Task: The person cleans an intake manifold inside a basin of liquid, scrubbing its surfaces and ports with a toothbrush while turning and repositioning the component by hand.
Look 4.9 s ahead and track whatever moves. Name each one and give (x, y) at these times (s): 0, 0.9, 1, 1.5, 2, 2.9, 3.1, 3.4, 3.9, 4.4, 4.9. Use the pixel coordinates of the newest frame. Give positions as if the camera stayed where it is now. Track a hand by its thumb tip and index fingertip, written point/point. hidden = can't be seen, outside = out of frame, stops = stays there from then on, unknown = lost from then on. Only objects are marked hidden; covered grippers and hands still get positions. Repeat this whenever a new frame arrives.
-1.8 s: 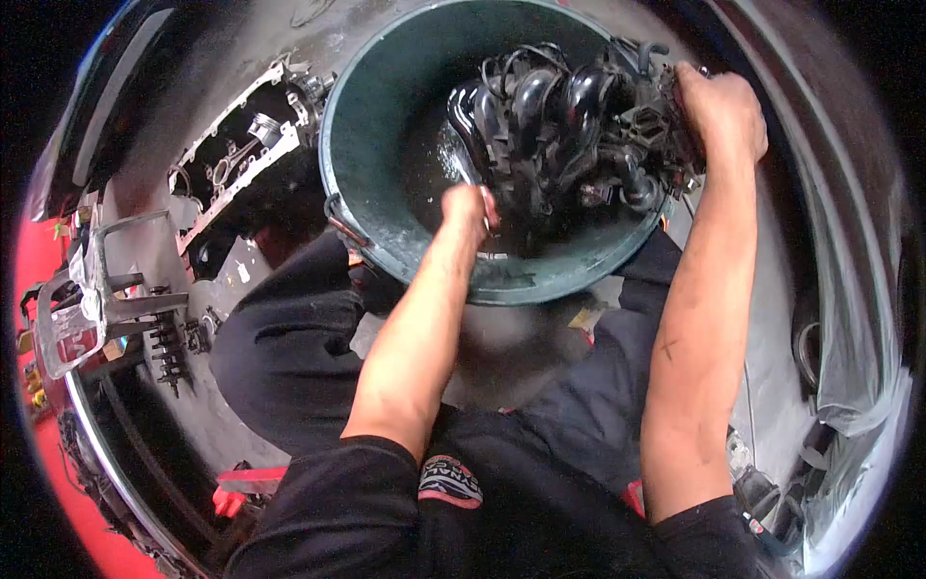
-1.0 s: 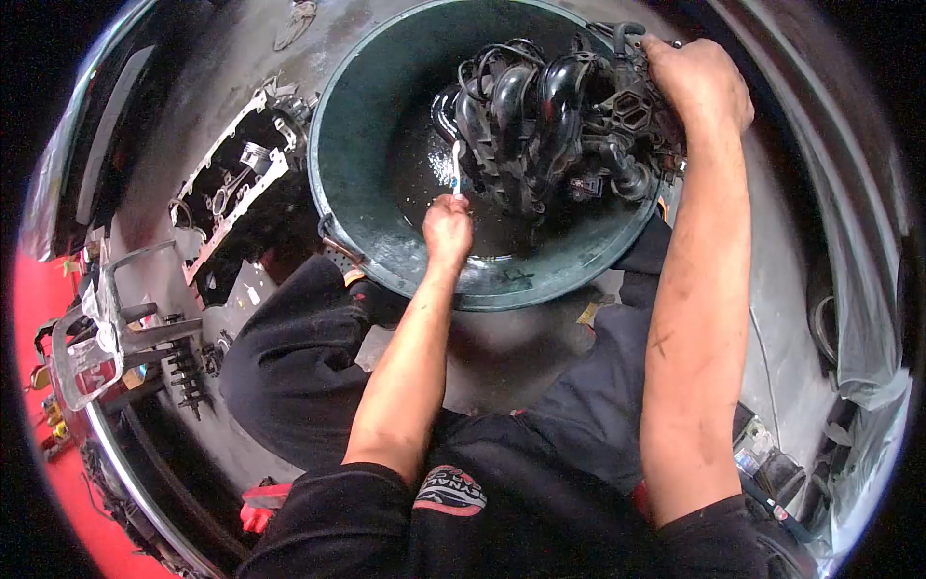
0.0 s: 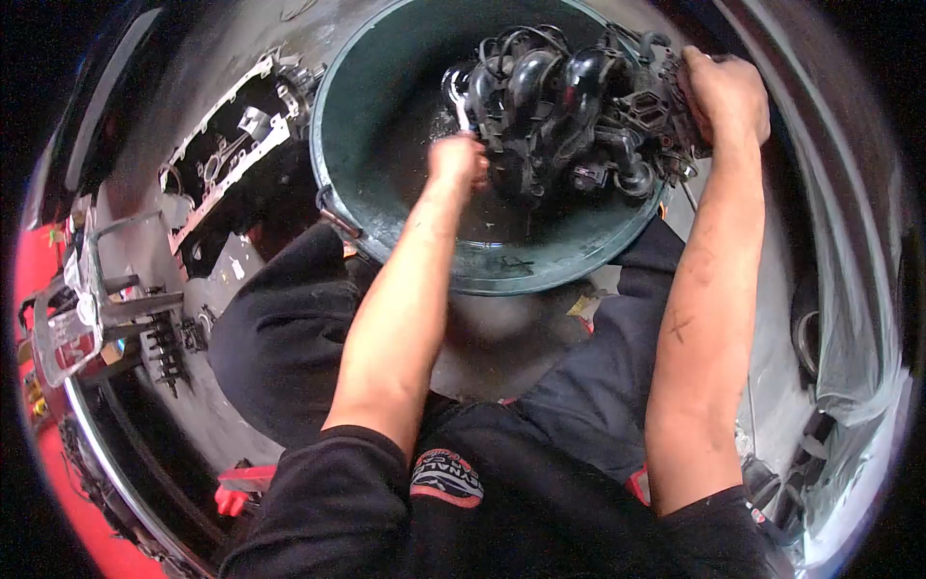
white and blue toothbrush: (462, 113) (473, 136) (477, 149) (486, 133) (482, 121) (487, 134) (471, 126) (467, 120) (496, 165) (488, 135) (474, 133)
left hand: (470, 137)/(482, 154) (481, 152)/(490, 166) (487, 165)/(496, 180) (501, 156)/(501, 169) (488, 143)/(489, 157) (497, 154)/(499, 167) (482, 141)/(489, 153) (481, 140)/(488, 156) (513, 179)/(523, 194) (504, 150)/(513, 165) (462, 153)/(455, 159)
right hand: (690, 51)/(714, 69) (681, 49)/(730, 66) (679, 48)/(728, 67) (677, 47)/(726, 63) (678, 50)/(725, 68) (683, 52)/(726, 69) (676, 51)/(722, 67) (683, 52)/(731, 69) (685, 53)/(734, 68) (675, 53)/(724, 71) (678, 55)/(727, 73)

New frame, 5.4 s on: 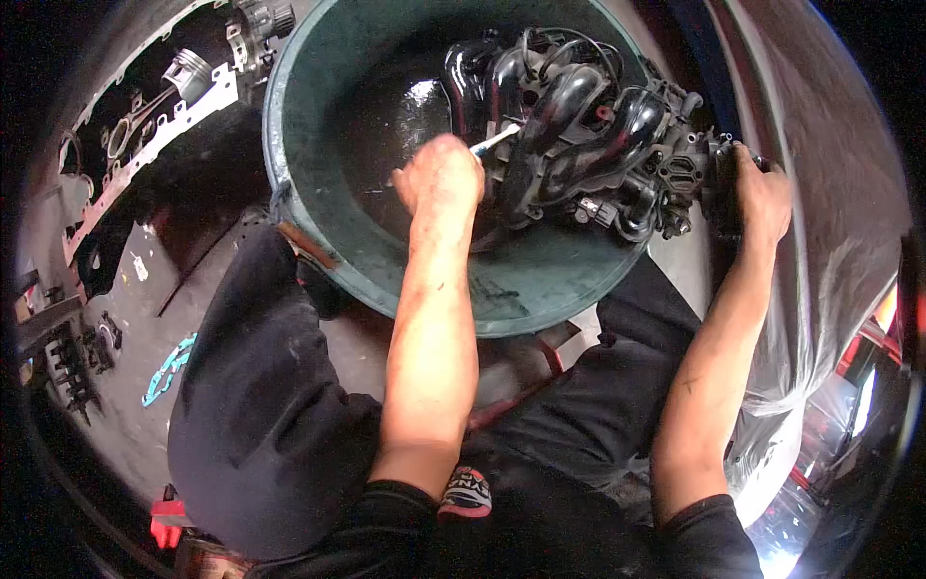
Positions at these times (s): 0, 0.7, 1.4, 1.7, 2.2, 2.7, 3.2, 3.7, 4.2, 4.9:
black intake manifold: (584, 133) (585, 133) (589, 137) (626, 149) (683, 197) (682, 201) (678, 198) stops
white and blue toothbrush: (492, 142) (522, 156) (507, 156) (505, 145) (397, 197) (499, 161) (468, 160) (389, 196) (479, 158) (441, 171)
left hand: (471, 159)/(456, 161) (535, 184)/(532, 202) (509, 182)/(498, 193) (497, 165)/(469, 168) (396, 202)/(384, 199) (490, 174)/(465, 169) (453, 170)/(443, 164) (372, 211)/(366, 208) (460, 156)/(449, 146) (428, 169)/(423, 163)
right hand: (739, 144)/(764, 166) (738, 142)/(767, 168) (737, 148)/(758, 171) (736, 151)/(752, 170) (772, 182)/(771, 180) stops

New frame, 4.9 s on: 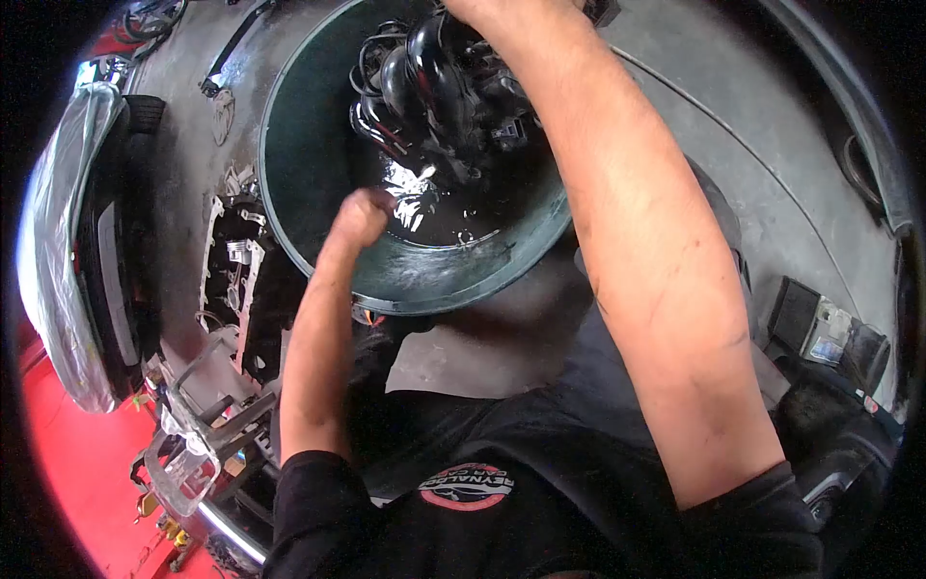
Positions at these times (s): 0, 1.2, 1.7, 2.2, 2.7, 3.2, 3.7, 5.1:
white and blue toothbrush: (402, 195) (397, 203) (410, 191) (417, 191) (427, 192) (401, 182) (420, 221) (476, 238)
left hand: (388, 204)/(388, 200) (396, 217)/(392, 217) (397, 208)/(391, 207) (401, 207)/(398, 206) (411, 205)/(408, 208) (383, 187)/(376, 193) (422, 238)/(422, 235) (472, 214)/(484, 225)

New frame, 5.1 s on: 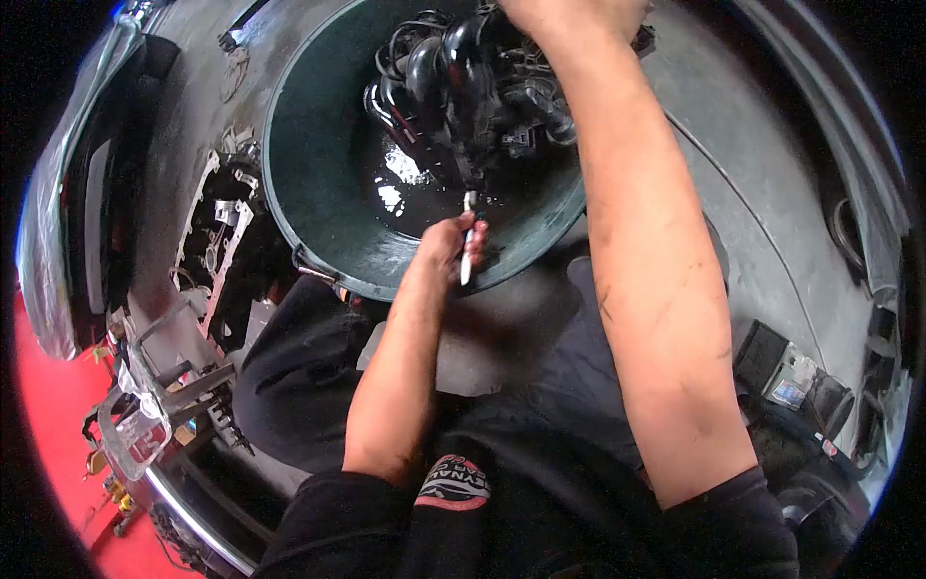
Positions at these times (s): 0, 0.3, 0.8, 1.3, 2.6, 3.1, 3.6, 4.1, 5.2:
black intake manifold: (470, 96) (473, 88) (474, 88) (477, 87) (484, 81) (482, 78) (473, 78) (454, 80) (480, 73)
white and blue toothbrush: (469, 236) (435, 191) (427, 160) (409, 176) (403, 77) (409, 79) (420, 86) (426, 135) (407, 51)
left hand: (469, 212)/(479, 224) (434, 209)/(428, 215) (419, 182)/(412, 186) (389, 192)/(396, 184) (386, 98)/(378, 117) (408, 100)/(401, 115) (419, 110)/(406, 128) (419, 148)/(410, 164) (398, 72)/(396, 77)

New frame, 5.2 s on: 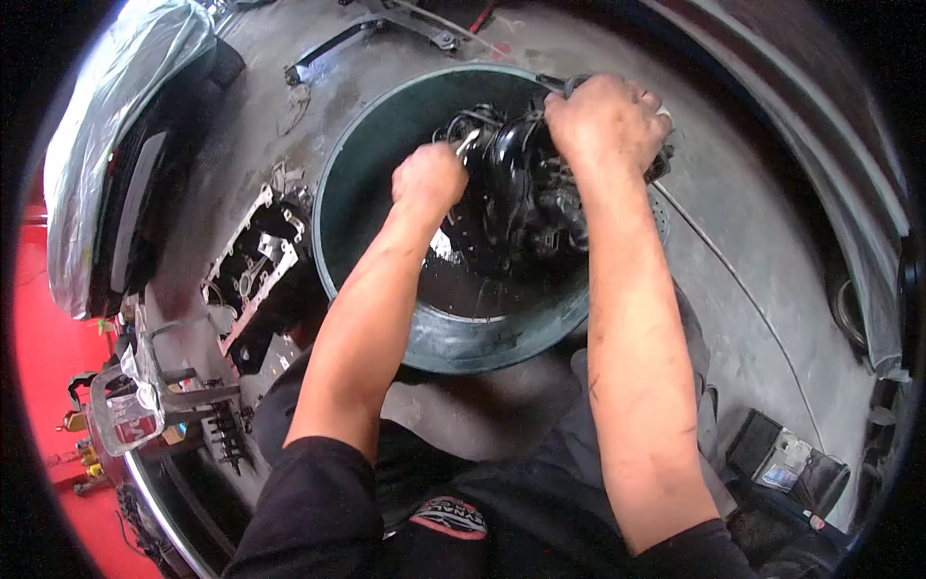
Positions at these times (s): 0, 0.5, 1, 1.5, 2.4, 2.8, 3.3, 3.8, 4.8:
black intake manifold: (524, 185) (516, 189) (494, 192) (496, 191) (489, 195) (491, 202) (499, 202) (505, 194) (503, 194)
white and blue toothbrush: (463, 145) (473, 143) (453, 215) (438, 278) (466, 260) (443, 283) (482, 229) (483, 191) (511, 216)
left hand: (453, 164)/(450, 166) (462, 161)/(453, 165) (440, 232)/(430, 238) (442, 289)/(437, 287) (468, 284)/(474, 281) (451, 298)/(447, 298) (451, 247)/(450, 237) (460, 227)/(457, 220) (509, 253)/(504, 261)
right hand: (573, 97)/(609, 97) (592, 95)/(612, 101) (572, 91)/(597, 101) (560, 76)/(591, 79) (553, 81)/(591, 79) (550, 82)/(578, 79) (548, 73)/(573, 72) stops

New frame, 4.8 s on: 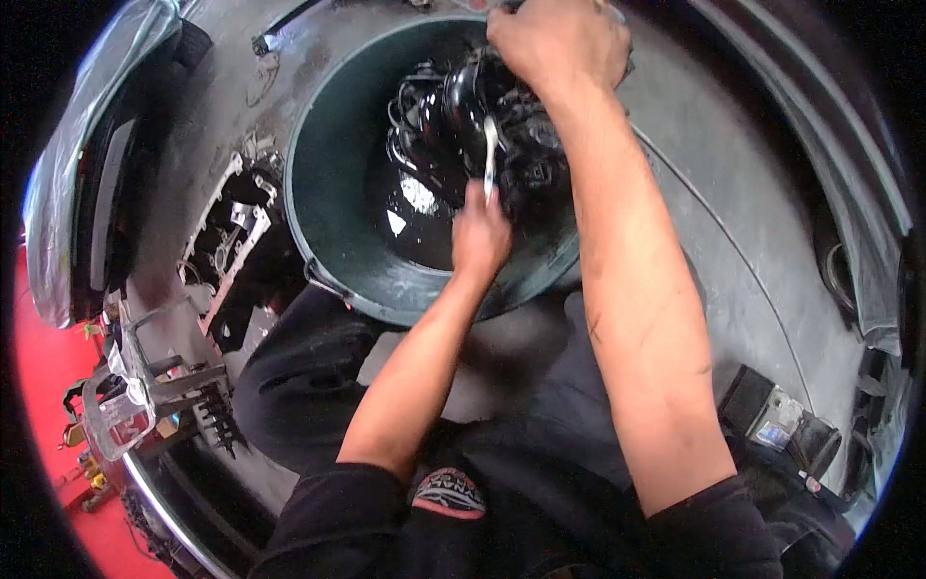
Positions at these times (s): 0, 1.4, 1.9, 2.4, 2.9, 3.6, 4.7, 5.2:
black intake manifold: (480, 127) (485, 125) (480, 130) (469, 127) (451, 118) (441, 129) (440, 142) (431, 142)
white and blue toothbrush: (491, 159) (476, 211) (434, 192) (485, 160) (487, 201) (488, 207) (530, 186) (480, 167)
left hand: (490, 198)/(485, 207) (457, 226)/(447, 233) (434, 215)/(439, 228) (505, 176)/(525, 195) (503, 199)/(519, 215) (500, 208)/(513, 226) (538, 206)/(544, 219) (494, 184)/(507, 197)
right hand: outside/(549, 1) (530, 4)/(555, 4) (525, 0)/(556, 0) (509, 12)/(546, 1) (516, 8)/outside (517, 12)/(553, 0) (518, 15)/outside (510, 12)/outside

